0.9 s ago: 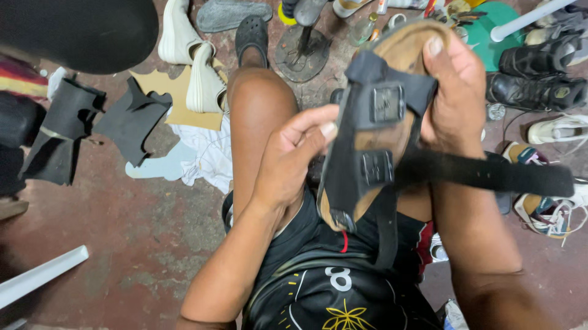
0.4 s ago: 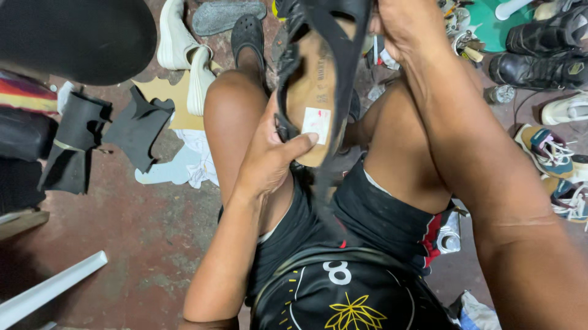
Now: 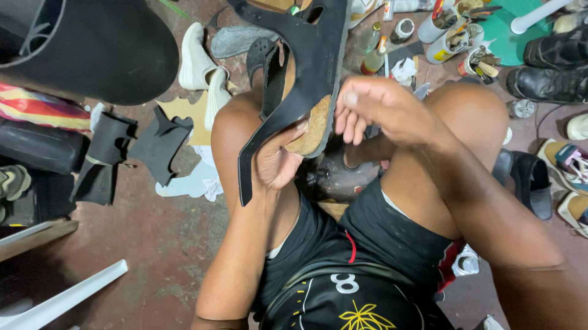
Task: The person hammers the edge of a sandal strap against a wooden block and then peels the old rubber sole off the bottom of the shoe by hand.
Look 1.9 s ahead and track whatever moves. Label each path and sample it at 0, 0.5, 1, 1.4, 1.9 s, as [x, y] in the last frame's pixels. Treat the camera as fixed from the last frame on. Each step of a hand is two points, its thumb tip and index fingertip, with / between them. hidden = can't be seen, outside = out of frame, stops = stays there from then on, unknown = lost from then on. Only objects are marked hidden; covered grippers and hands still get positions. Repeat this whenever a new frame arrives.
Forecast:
black buckled sandal with cork footbed: [303, 64] [301, 51] [320, 33] [343, 16] [324, 15]
left hand: [300, 128]/[302, 105] [315, 124]/[288, 82] [323, 122]/[266, 71] [285, 223]/[300, 206] [315, 244]/[285, 145]
right hand: [348, 97]/[340, 115] [327, 148]/[325, 130] [332, 129]/[343, 149] [348, 106]/[358, 127] [343, 105]/[338, 96]

